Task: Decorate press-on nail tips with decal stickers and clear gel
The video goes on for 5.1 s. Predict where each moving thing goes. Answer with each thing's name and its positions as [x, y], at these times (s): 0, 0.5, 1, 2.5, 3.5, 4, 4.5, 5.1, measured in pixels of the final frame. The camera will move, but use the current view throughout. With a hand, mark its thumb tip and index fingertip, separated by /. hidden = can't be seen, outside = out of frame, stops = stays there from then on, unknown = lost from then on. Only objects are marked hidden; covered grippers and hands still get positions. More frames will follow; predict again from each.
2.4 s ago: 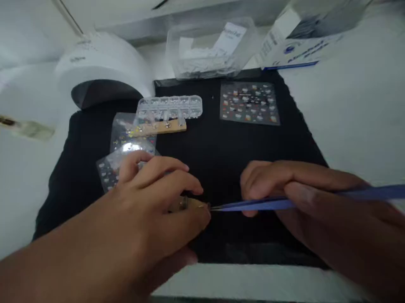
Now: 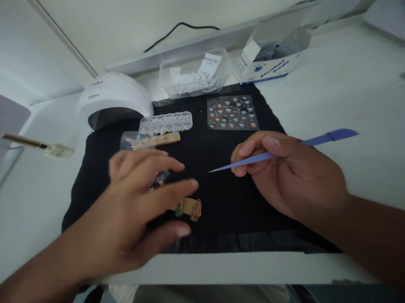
blue tweezers: [286, 151] [305, 146] hidden hidden hidden hidden [186, 218] [185, 223]
clear decal sheet with yellow and blue shapes: [136, 146] [136, 146] [137, 141] [112, 177] [118, 197] [131, 194] [138, 198] [144, 200]
left hand: [179, 216]/[194, 191] [115, 140]/[113, 127] [137, 142]/[134, 124] [139, 188]/[119, 154] [143, 194]/[138, 177] [144, 190]/[143, 173] [144, 191]/[146, 187] [144, 201]/[146, 201]
right hand: [256, 132]/[247, 153] [304, 120]/[262, 142] unknown

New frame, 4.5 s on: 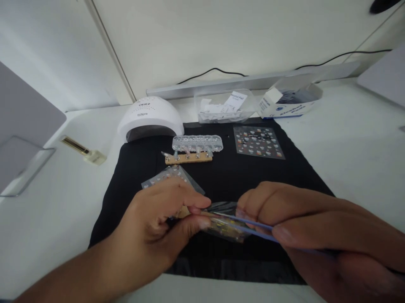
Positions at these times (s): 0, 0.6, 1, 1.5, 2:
clear decal sheet with yellow and blue shapes: [215, 219] [218, 221] [219, 222] stops
left hand: [206, 212]/[211, 208] [210, 222]/[212, 222] [211, 223]/[211, 223] [212, 225]/[216, 226] [213, 226]/[218, 225]
right hand: [350, 261]/[276, 239] [349, 274]/[274, 250] unknown

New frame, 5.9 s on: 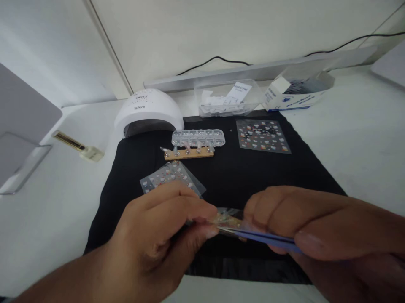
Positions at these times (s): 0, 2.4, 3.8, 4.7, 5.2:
blue tweezers: [304, 247] [225, 195] [220, 194] [219, 193] [223, 193]
clear decal sheet with yellow and blue shapes: [223, 221] [167, 173] stops
left hand: [210, 223]/[219, 220] [175, 214]/[192, 195] [172, 221]/[190, 195] [165, 214]/[188, 196] [152, 221]/[166, 227]

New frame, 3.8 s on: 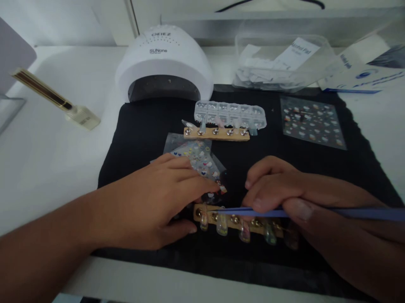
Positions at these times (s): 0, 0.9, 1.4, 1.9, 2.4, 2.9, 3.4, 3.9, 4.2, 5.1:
blue tweezers: [313, 213] [315, 213] [321, 213] [328, 203] [361, 176] [374, 175] outside outside outside outside
left hand: [194, 218]/[223, 191] [186, 209]/[222, 193] [174, 221]/[197, 235] [180, 217]/[206, 229] [199, 205]/[214, 223] [194, 204]/[213, 227] [191, 205]/[215, 229] [193, 204]/[216, 229] [189, 203]/[214, 230] [180, 185]/[202, 194]
right hand: [287, 198]/[257, 219] [282, 199]/[255, 222] [275, 191]/[255, 219] [291, 180]/[269, 203] [310, 141]/[301, 173] [310, 143]/[308, 170] [340, 135]/[318, 165] [348, 130]/[321, 159] [364, 128]/[323, 161] [395, 120]/[365, 142]

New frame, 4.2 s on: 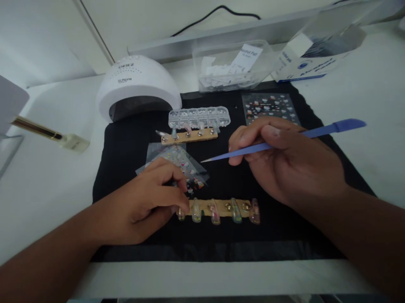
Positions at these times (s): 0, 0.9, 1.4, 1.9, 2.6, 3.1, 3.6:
blue tweezers: [287, 141] [315, 132] [309, 132] [305, 127] [306, 114] [320, 107] hidden
wooden holder strip with nail tips: [216, 209] [216, 209] [216, 209] [215, 213] [227, 207] [203, 213] [118, 203]
left hand: [168, 198]/[189, 216] [160, 185]/[173, 188] [175, 218]/[195, 185] [179, 215]/[188, 194] [193, 214]/[188, 199] [162, 212]/[154, 208] [105, 210]/[101, 213]
right hand: [260, 118]/[244, 145] [277, 109]/[263, 128] [265, 117]/[262, 125] [267, 112]/[264, 118] [273, 94]/[256, 98] [298, 84]/[284, 74] [390, 111]/[344, 112]

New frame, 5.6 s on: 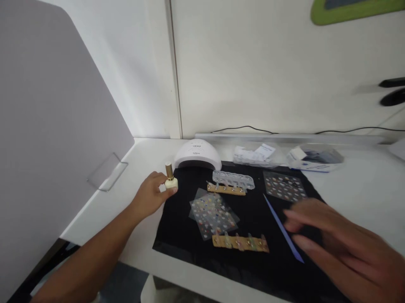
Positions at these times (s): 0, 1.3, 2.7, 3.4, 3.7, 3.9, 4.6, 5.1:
cream gel polish bottle: [170, 184] [201, 225] [189, 205] [191, 207] [191, 207] [190, 207] [190, 209] [195, 217]
gold brush cap: [169, 170] [234, 222] [231, 226] [228, 227] [231, 229] [231, 226] [232, 226] [255, 209]
left hand: [175, 186]/[171, 186] [207, 233]/[206, 228] [194, 214]/[194, 211] [196, 217]/[195, 212] [196, 216]/[194, 213] [196, 216]/[194, 213] [196, 217]/[195, 214] [201, 225]/[201, 221]
right hand: [299, 228]/[280, 212] [235, 225]/[229, 219] [234, 226]/[231, 227] [230, 228]/[227, 226] [234, 230]/[230, 228] [232, 226]/[232, 230] [232, 227]/[231, 230] [259, 206]/[254, 202]

